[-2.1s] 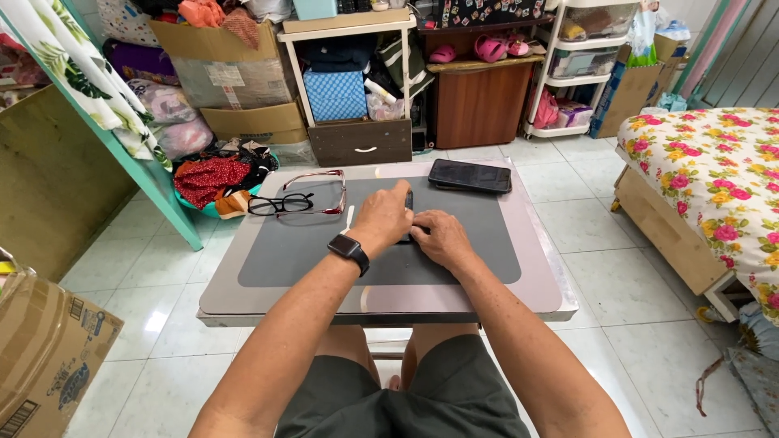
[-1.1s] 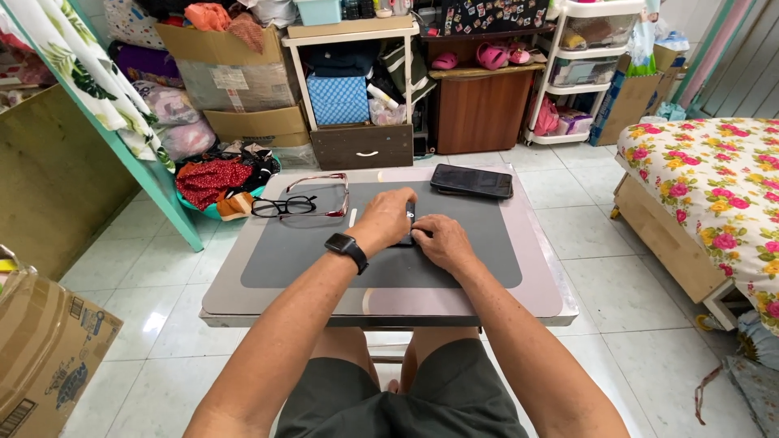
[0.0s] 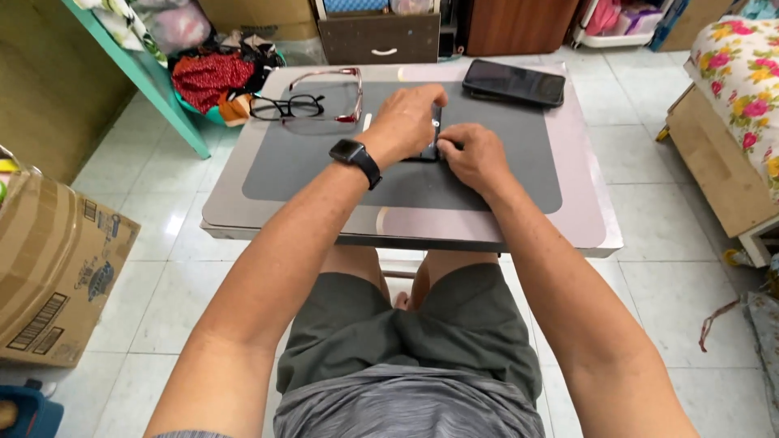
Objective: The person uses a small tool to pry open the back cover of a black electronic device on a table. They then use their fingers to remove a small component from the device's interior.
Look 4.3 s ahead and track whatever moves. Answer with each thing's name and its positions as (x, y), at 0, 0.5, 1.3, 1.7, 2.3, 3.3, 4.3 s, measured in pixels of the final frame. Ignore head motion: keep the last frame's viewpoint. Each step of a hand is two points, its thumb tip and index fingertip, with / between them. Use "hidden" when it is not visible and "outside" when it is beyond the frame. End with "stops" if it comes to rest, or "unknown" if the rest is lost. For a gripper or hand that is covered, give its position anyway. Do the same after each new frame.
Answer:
left hand: (421, 120)/(438, 104) (423, 121)/(435, 105) (430, 117)/(421, 119) (429, 116)/(420, 115) (419, 120)/(432, 104) (417, 128)/(443, 109) (414, 122)/(413, 126)
right hand: (439, 141)/(436, 139) (448, 143)/(436, 145) (447, 143)/(442, 151) (450, 142)/(447, 156) (449, 143)/(441, 151) (450, 142)/(449, 155) (450, 142)/(455, 154)

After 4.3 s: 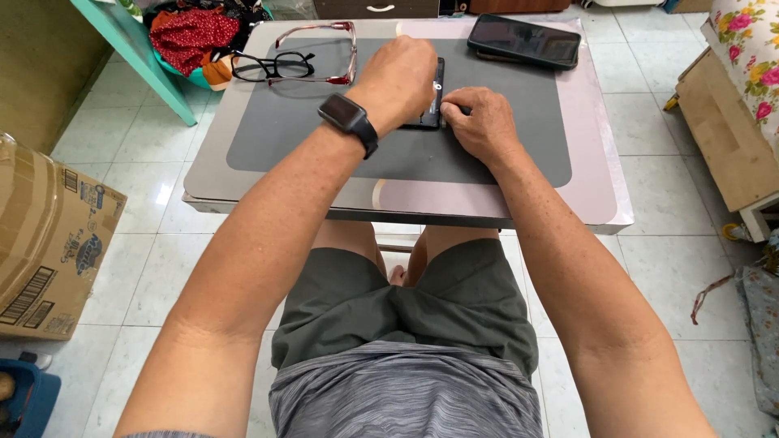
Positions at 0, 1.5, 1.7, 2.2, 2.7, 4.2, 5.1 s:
small brass screwdriver: hidden (431, 70) (430, 69) (426, 71) hidden (385, 54) (386, 64)
left hand: (413, 86)/(412, 90) (423, 81)/(442, 42) (423, 66)/(444, 45) (436, 83)/(442, 40) (430, 84)/(463, 54) (383, 58)/(410, 26) (387, 72)/(412, 43)
right hand: (453, 108)/(457, 122) (454, 109)/(466, 123) (452, 108)/(448, 122) (445, 67)/(447, 76) (410, 65)/(413, 59) stops

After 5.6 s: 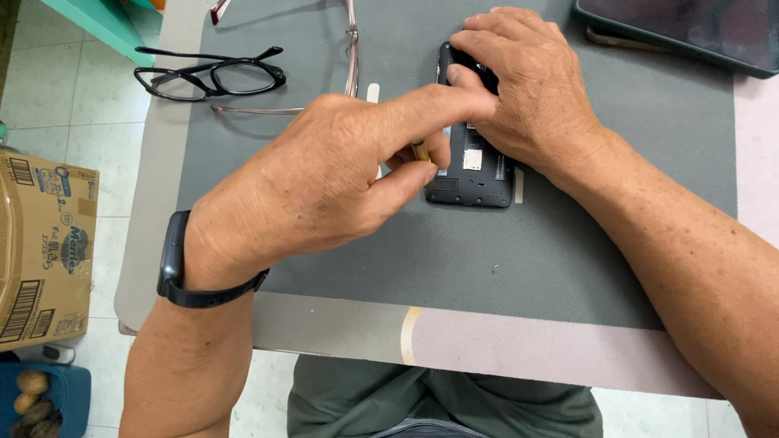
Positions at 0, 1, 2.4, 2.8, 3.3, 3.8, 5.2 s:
small brass screwdriver: (421, 151) hidden hidden (435, 175) (432, 155) hidden (441, 158)
left hand: (421, 157)/(487, 110) (439, 173)/(436, 139) (427, 158)/(463, 115) (417, 176)/(487, 158) (425, 175)/(494, 116) (431, 130)/(464, 138) (436, 173)/(501, 121)
right hand: (455, 69)/(455, 43) (457, 70)/(456, 47) (457, 69)/(457, 43) (460, 69)/(457, 52) (455, 70)/(455, 43) (470, 67)/(470, 62) (463, 70)/(462, 46)

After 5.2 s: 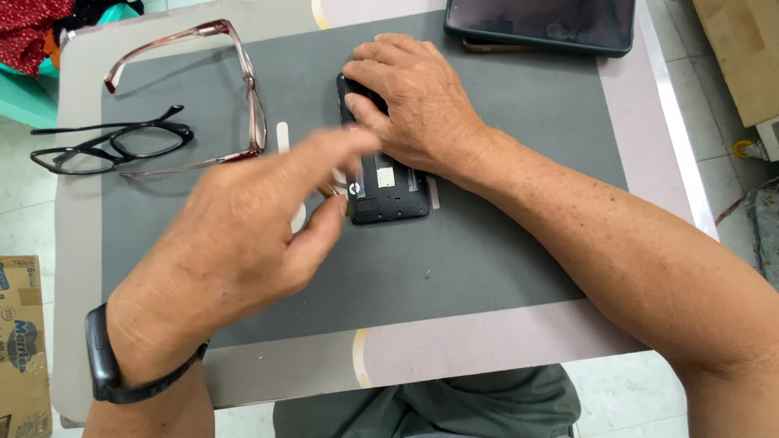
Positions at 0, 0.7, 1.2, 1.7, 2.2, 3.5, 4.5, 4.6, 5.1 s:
small brass screwdriver: (329, 190) hidden hidden (329, 197) (328, 213) (339, 220) hidden hidden hidden
left hand: (331, 203)/(372, 146) (336, 216)/(392, 190) (332, 203)/(378, 169) (347, 207)/(367, 142) (331, 222)/(364, 182) (342, 231)/(376, 187) (349, 218)/(389, 205) (341, 225)/(389, 211) (355, 220)/(383, 179)
right hand: (354, 98)/(349, 77) (351, 98)/(349, 75) (353, 99)/(349, 76) (352, 99)/(347, 75) (345, 105)/(339, 95) (391, 11)/(367, 13) (376, 35)/(349, 40) (376, 37)/(349, 41) (368, 45)/(346, 44)

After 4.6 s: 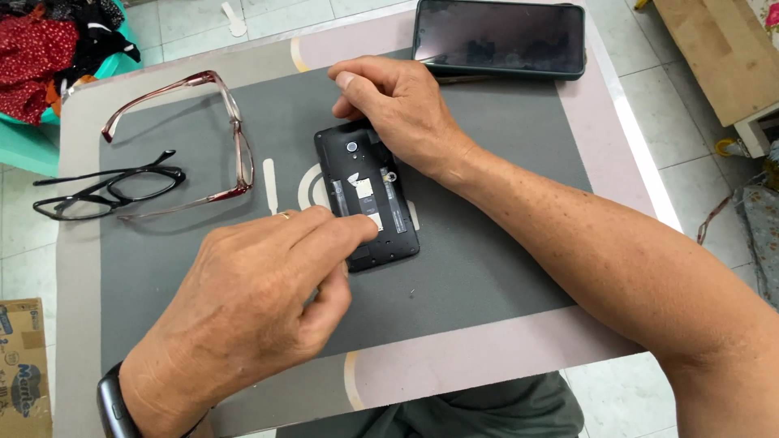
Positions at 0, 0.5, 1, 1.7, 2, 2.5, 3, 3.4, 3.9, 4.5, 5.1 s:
small brass screwdriver: hidden hidden hidden hidden hidden hidden (311, 246) (232, 164) (268, 124) (270, 123) (317, 119)
left hand: (321, 253)/(362, 237) (334, 247)/(356, 209) (342, 235)/(338, 212) (345, 228)/(331, 222) (298, 238)/(328, 226) (344, 245)/(331, 221) (320, 248)/(340, 206) (238, 151)/(223, 101) (271, 117)/(268, 72) (270, 118)/(273, 73) (309, 66)/(292, 39)
right hand: (346, 80)/(324, 84) (340, 87)/(321, 87) (339, 88)/(321, 90) (335, 94)/(320, 96) (332, 94)/(317, 96) (334, 96)/(317, 98) (340, 95)/(322, 96) (340, 95)/(324, 100) (340, 96)/(325, 103) (341, 97)/(325, 102) (348, 96)/(324, 109)

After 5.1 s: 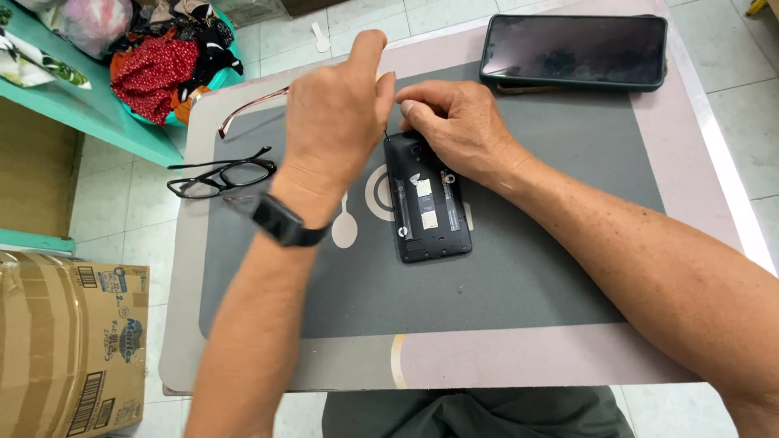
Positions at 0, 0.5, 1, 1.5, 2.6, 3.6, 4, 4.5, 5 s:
small brass screwdriver: (385, 125) hidden hidden hidden (355, 89) (374, 93) (371, 93) (363, 99) (367, 92)
left hand: (382, 80)/(370, 57) (385, 96)/(398, 37) (374, 85)/(374, 36) (357, 101)/(370, 50) (285, 72)/(286, 37) (380, 191)/(388, 195) (379, 190)/(387, 194) (382, 189)/(378, 181) (383, 194)/(384, 172)
right hand: (413, 106)/(392, 117) (406, 106)/(397, 124) (404, 109)/(382, 112) (373, 117)/(398, 135) (345, 104)/(339, 23) (367, 75)/(364, 79) (375, 77)/(349, 70) (368, 89)/(320, 69) (350, 93)/(327, 57)

